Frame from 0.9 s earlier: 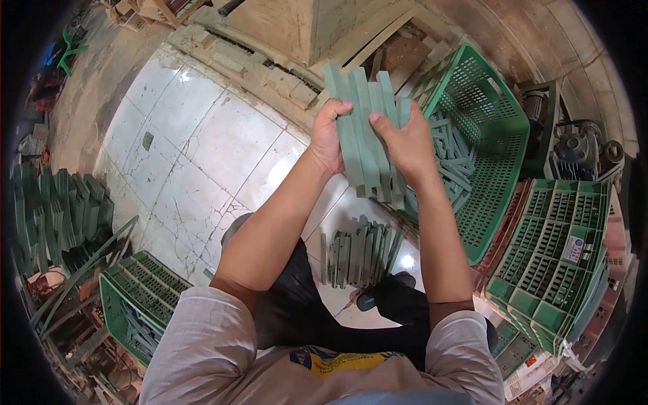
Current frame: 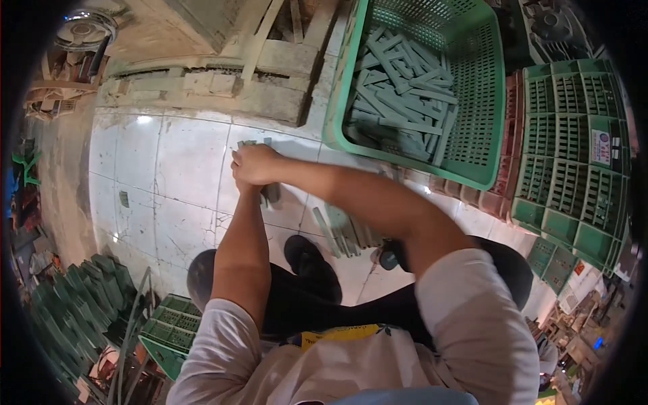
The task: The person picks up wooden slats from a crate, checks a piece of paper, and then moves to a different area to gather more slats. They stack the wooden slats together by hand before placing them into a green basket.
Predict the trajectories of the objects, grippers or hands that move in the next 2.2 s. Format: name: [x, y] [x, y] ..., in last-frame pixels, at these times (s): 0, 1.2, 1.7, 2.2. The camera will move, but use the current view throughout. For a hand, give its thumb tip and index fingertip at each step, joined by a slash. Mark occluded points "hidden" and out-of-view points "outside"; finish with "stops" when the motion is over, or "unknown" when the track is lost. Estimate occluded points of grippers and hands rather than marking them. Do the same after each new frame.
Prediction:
left hand: [261, 159]/[237, 151] [303, 89]/[298, 85] [254, 73]/[259, 72] [259, 79]/[264, 77]
right hand: [238, 162]/[254, 151] [397, 90]/[401, 81] [374, 106]/[381, 96] [367, 131]/[361, 120]

